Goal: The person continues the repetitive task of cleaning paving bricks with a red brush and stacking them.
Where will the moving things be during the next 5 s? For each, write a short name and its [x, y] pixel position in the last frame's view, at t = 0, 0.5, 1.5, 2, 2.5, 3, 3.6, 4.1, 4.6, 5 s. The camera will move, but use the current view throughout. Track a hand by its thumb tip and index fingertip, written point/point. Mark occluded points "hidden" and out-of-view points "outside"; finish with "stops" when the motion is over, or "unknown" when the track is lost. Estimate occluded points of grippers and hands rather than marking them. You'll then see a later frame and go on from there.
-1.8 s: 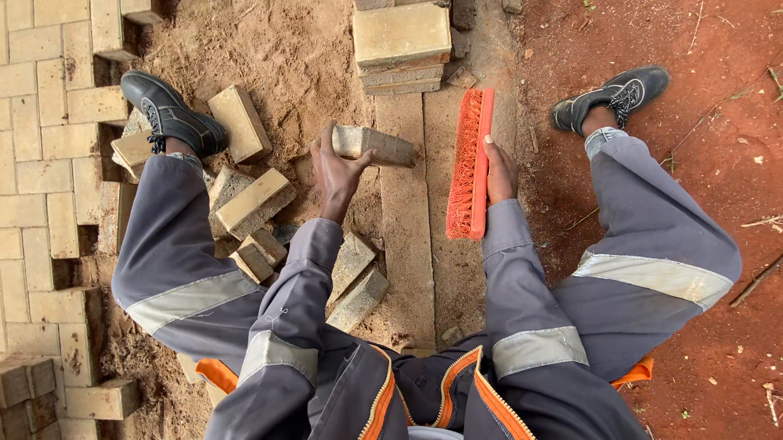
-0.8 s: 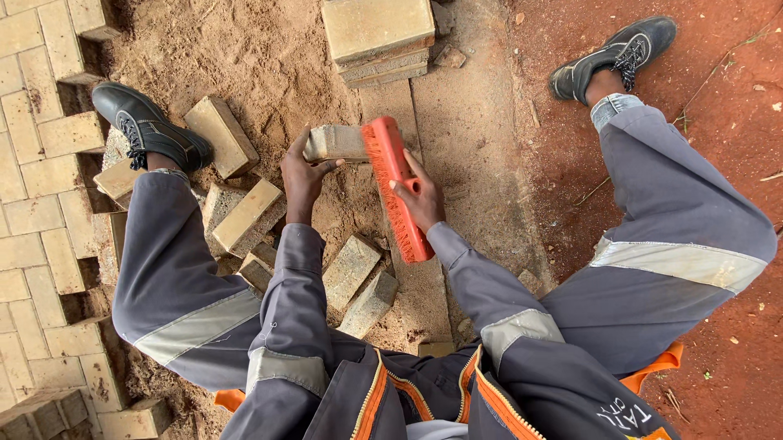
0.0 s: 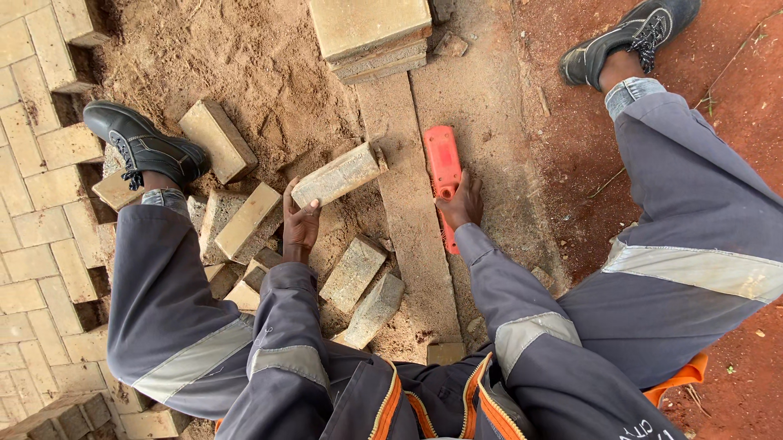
red scrub brush: [445, 183] [437, 176] [420, 201] [422, 213] [420, 173] [480, 165] [492, 180] [492, 180] [580, 164] [513, 161]
beige paving brick: [339, 176] [338, 175] [341, 178] [344, 184] [343, 181] [338, 170] [349, 153] [365, 150] [374, 154] [382, 139]
gray mortar fragment: hidden hidden hidden hidden hidden [405, 194] [403, 185] [346, 220] [293, 253] [293, 253]
left hand: [316, 198]/[297, 177] [318, 199]/[296, 169] [318, 199]/[294, 165] [321, 206]/[296, 170] [321, 202]/[299, 171] [306, 179]/[306, 181] [328, 152]/[306, 153] [349, 172]/[318, 142] [373, 180]/[345, 146] [381, 164]/[356, 131]
right hand: [436, 201]/[464, 172] [413, 204]/[426, 197] [420, 231]/[439, 206] [415, 244]/[436, 228] [418, 231]/[442, 191] [460, 193]/[493, 184] [401, 208]/[414, 191] [512, 147]/[549, 138] [556, 180]/[592, 179] [502, 160]/[536, 150]

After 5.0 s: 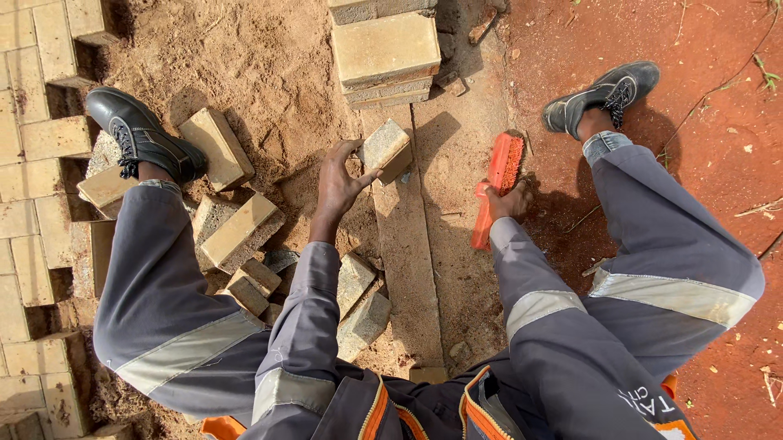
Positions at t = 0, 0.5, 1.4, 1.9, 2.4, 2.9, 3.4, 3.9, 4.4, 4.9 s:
red scrub brush: [497, 189] [494, 162] [401, 197] [428, 156] [451, 149] [438, 174] [430, 175] [417, 195] [418, 198] [396, 198]
beige paving brick: [387, 150] [379, 145] [371, 163] [381, 148] [385, 149] [385, 146] [382, 156] [356, 171] [347, 156] [343, 148]
left hand: [384, 173]/[362, 141] [390, 173]/[358, 145] [387, 174]/[366, 147] [387, 175]/[365, 146] [390, 174]/[369, 145] [391, 175]/[358, 141] [391, 175]/[382, 141] [345, 193]/[329, 157] [325, 141]/[320, 154] [328, 137]/[321, 155]
right hand: [487, 188]/[517, 181] [505, 163]/[501, 152] [394, 198]/[383, 134] [417, 165]/[420, 105] [436, 162]/[442, 105] [429, 176]/[434, 126] [439, 164]/[436, 143] [414, 186]/[422, 167] [409, 182]/[422, 173] [400, 190]/[418, 171]

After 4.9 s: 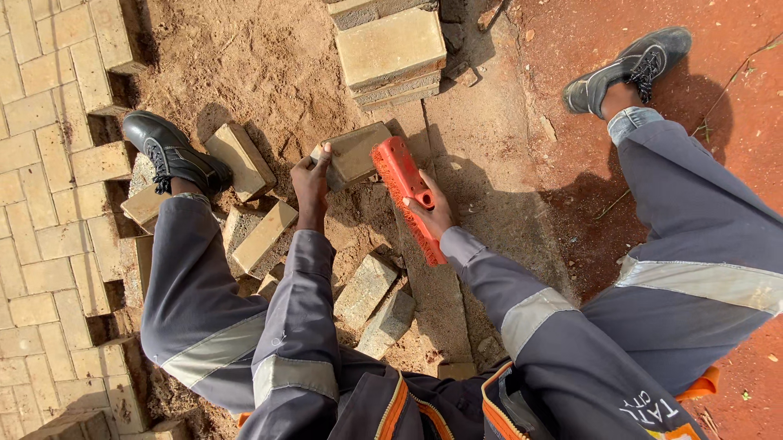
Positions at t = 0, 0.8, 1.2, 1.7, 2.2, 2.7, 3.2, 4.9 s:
red scrub brush: [410, 199] [437, 195] [447, 177] [438, 193] [433, 192] [446, 206] [451, 209] [453, 209]
beige paving brick: [352, 154] [372, 177] [365, 187] [365, 188] [361, 202] [369, 169] [384, 44] [390, 42]
left hand: [336, 145]/[331, 163] [336, 170]/[341, 199] [332, 186]/[341, 198] [336, 188]/[344, 193] [334, 195]/[342, 199] [351, 160]/[335, 165] [342, 37]/[325, 56] unknown
right hand: [411, 191]/[429, 170] [424, 194]/[447, 169] [447, 160]/[460, 148] [434, 176]/[438, 172] [425, 182]/[441, 162] [447, 187]/[455, 179] [451, 187]/[455, 182] [452, 193]/[462, 195]

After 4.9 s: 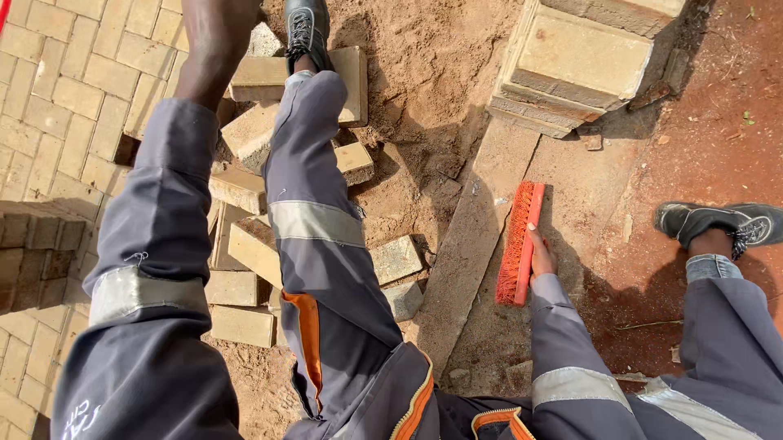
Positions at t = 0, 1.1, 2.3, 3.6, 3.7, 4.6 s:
red scrub brush: [520, 242] [521, 260] [509, 256] [514, 239] [517, 240] [517, 269]
beige paving brick: hidden hidden [237, 255] [472, 207] [494, 195] [482, 215]
right hand: [531, 229]/[533, 235] [528, 242]/[536, 245] [517, 236]/[524, 241] [530, 231]/[536, 232] [529, 232]/[537, 234] [517, 240]/[534, 225]

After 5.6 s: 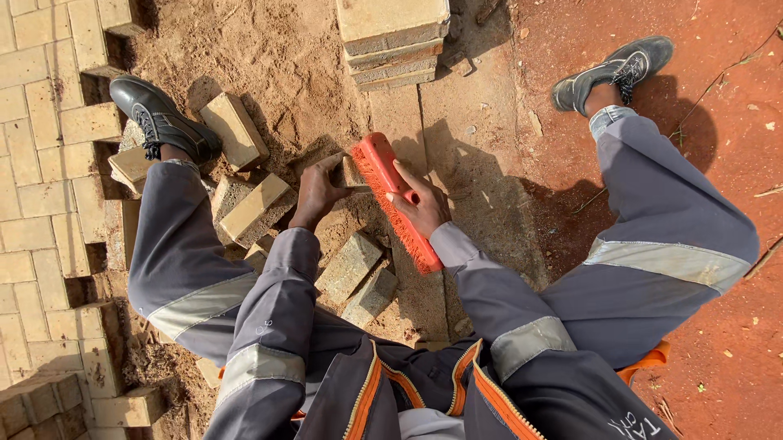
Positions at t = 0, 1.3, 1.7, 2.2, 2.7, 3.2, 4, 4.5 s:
red scrub brush: [395, 203] [432, 171] [431, 196] [437, 190] [447, 183] [446, 163] [416, 207] [449, 212]
beige paving brick: [351, 172] [393, 162] [387, 166] [385, 165] [390, 160] [404, 151] [407, 167] [398, 176]
left hand: [350, 191]/[343, 156] [401, 170]/[375, 140] [409, 172]/[386, 139] [405, 175]/[365, 129] [402, 173]/[366, 125] [409, 157]/[386, 138] [380, 163]/[365, 147] [374, 162]/[361, 148]
right hand: [390, 192]/[398, 163] [412, 161]/[428, 127] [413, 165]/[425, 129] [420, 164]/[429, 129] [430, 158]/[440, 122] [434, 147]/[453, 118] [405, 185]/[414, 160] [436, 189]/[449, 165]

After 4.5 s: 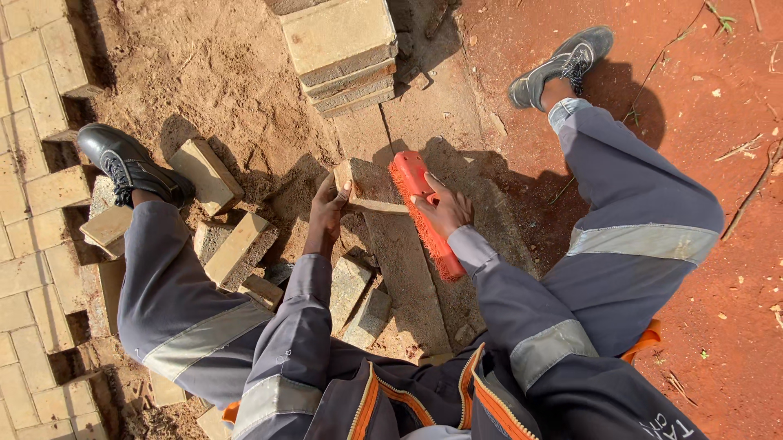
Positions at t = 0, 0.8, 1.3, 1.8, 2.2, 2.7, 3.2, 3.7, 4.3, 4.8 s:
red scrub brush: [427, 215] [427, 198] [430, 194] [422, 189] [430, 196] [381, 196] [421, 181] [412, 214] [404, 199] [411, 198]
beige paving brick: [372, 187] [388, 171] [392, 186] [359, 168] [357, 169] [338, 170] [330, 183] [334, 191] [334, 185] [371, 149]
left hand: [346, 178]/[331, 166] [377, 208]/[376, 140] [375, 193]/[397, 174] [341, 192]/[316, 161] [339, 191]/[313, 162] [335, 191]/[309, 163] [323, 205]/[304, 176] [320, 207]/[305, 181] [320, 209]/[303, 179] [357, 166]/[330, 136]
right hand: [410, 194]/[420, 169] [422, 181]/[435, 165] [421, 176]/[434, 161] [406, 176]/[420, 155] [416, 182]/[431, 159] [376, 190]/[388, 157] [424, 161]/[429, 151] [400, 193]/[411, 174] [396, 185]/[406, 166] [411, 165]/[408, 176]

